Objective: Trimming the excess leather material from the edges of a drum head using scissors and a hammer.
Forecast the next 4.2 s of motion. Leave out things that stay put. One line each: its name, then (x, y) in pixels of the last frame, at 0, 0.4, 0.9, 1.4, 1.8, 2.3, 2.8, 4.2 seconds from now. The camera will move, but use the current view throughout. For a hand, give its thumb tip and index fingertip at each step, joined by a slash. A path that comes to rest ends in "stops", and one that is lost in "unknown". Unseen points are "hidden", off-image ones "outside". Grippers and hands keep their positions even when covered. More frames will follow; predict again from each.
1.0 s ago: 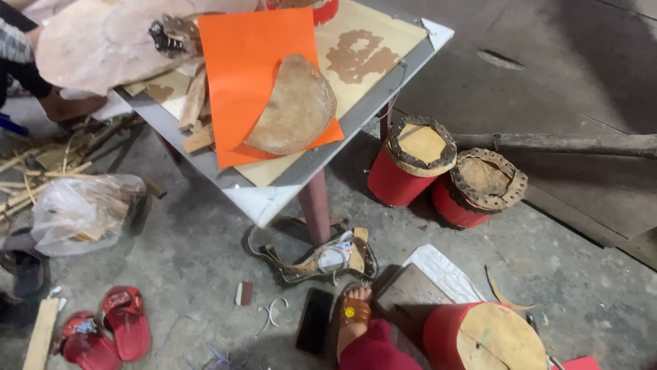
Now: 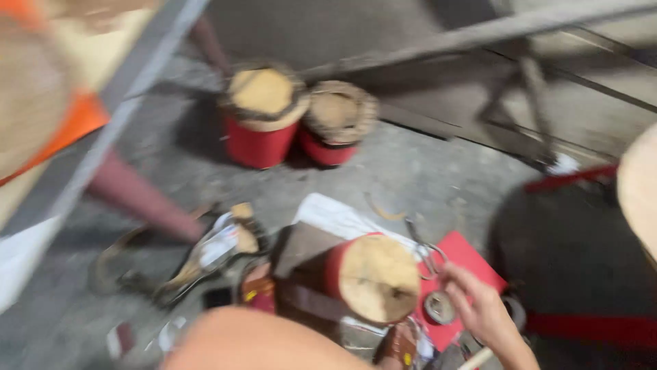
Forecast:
red drum with plain leather head: (374, 277) (385, 279) (376, 284) (373, 284) (373, 284) (372, 283) (361, 298) (380, 277)
right hand: (447, 293)/(436, 273) (424, 272)/(414, 254) (435, 283)/(420, 263) (416, 293)/(405, 272) (419, 307)/(411, 281) (420, 309)/(410, 280) (394, 290)/(384, 296) (405, 281)/(417, 252)

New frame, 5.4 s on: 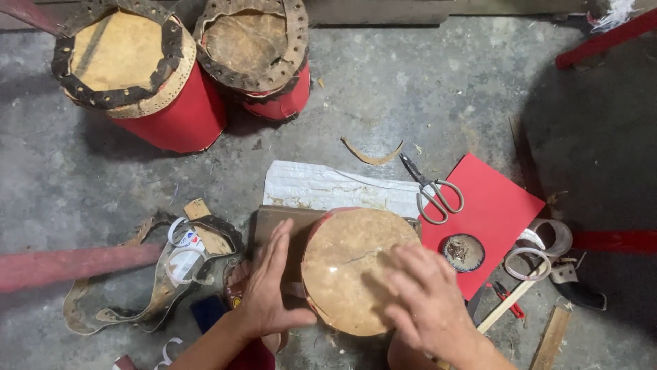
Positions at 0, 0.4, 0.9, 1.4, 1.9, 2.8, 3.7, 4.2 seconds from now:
red drum with plain leather head: (359, 271) (362, 273) (365, 273) (356, 276) (359, 279) (376, 268) (367, 270) (384, 265)
large metal scissors: (430, 189) (430, 189) (430, 189) (430, 189) (430, 189) (430, 189) (486, 260) (455, 287)
left hand: (314, 318)/(292, 226) (353, 235)/(364, 201) (360, 237)/(380, 209) (400, 235)/(397, 231) (412, 232)/(404, 233) (423, 250)/(419, 244) (393, 249)/(400, 215) (415, 248)/(416, 217)
right hand: (392, 307)/(383, 267) (394, 245)/(394, 213) (438, 247)/(425, 214) (419, 268)/(404, 241) (440, 279)/(423, 247) (475, 260)/(473, 250) (467, 286)/(459, 270) (444, 326)/(461, 304)

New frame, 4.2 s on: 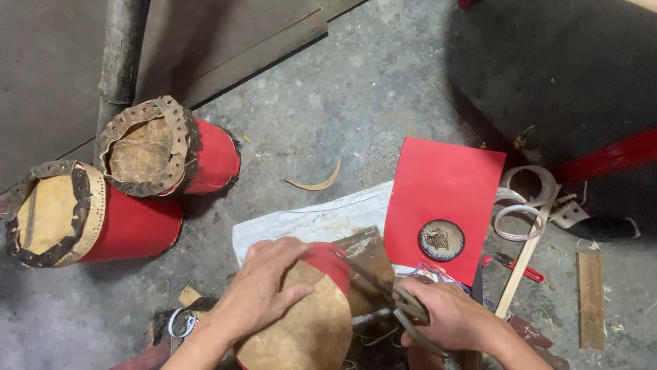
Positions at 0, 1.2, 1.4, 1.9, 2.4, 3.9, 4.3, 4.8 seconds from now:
red drum with plain leather head: (296, 312) (294, 313) (292, 311) (290, 313) (288, 316) (290, 318) (283, 320) (282, 316)
large metal scissors: (395, 299) (386, 293) (399, 287) (393, 293) (414, 283) (375, 290) (385, 289) (367, 290)
left hand: (315, 286)/(316, 250) (305, 284)/(289, 253) (301, 280)/(299, 243) (308, 256)/(306, 264) (300, 263)/(302, 268) (280, 279)/(292, 251) (277, 292)/(288, 255) (274, 292)/(288, 253)
right hand: (403, 342)/(414, 312) (399, 330)/(408, 290) (408, 326)/(412, 286) (404, 331)/(412, 298) (414, 313)/(419, 270) (385, 316)/(402, 295) (391, 313)/(411, 295) (378, 341)/(383, 298)

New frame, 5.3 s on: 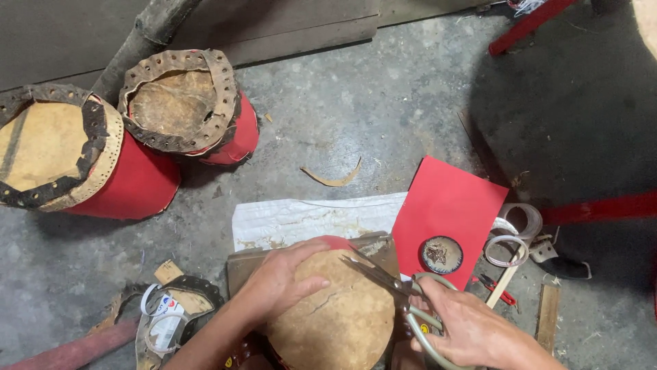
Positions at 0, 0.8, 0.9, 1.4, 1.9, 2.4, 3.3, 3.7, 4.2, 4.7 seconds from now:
large metal scissors: (408, 295) (418, 294) (420, 295) (413, 290) (408, 280) (408, 281) (402, 272) (397, 268) (398, 264) (394, 262)
left hand: (326, 283)/(329, 247) (325, 284)/(329, 249) (326, 284)/(329, 249) (325, 284)/(328, 247) (323, 283)/(331, 245) (326, 285)/(330, 247) (328, 283)/(328, 245) (315, 296)/(317, 249) (320, 295)/(320, 248) (320, 295)/(320, 248)
right hand: (415, 345)/(420, 305) (425, 337)/(435, 302) (425, 339)/(435, 303) (413, 308)/(419, 287) (405, 306)/(418, 287) (410, 316)/(420, 287) (402, 287)/(411, 277) (397, 296)/(411, 272) (399, 278)/(409, 265) (390, 279)/(408, 265)

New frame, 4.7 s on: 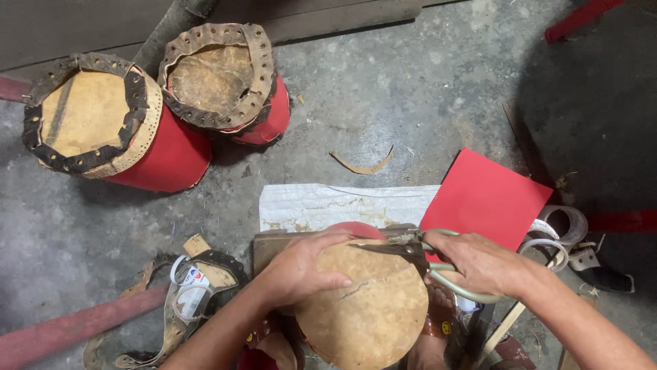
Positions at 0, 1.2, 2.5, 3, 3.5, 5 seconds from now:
red drum with plain leather head: (361, 298) (364, 298) (362, 298) (367, 295) (353, 290) (433, 224)
large metal scissors: (425, 256) (417, 250) (411, 246) (439, 214) (407, 251) hidden
left hand: (349, 283)/(350, 235) (349, 283)/(349, 237) (352, 281)/(347, 243) (348, 279)/(350, 219) (355, 267)/(361, 233) (251, 353)/(212, 343)
right hand: (421, 274)/(440, 261) (432, 270)/(423, 251) (407, 264)/(414, 250) (437, 234)/(442, 230) (440, 319)/(409, 260) (446, 312)/(443, 315)

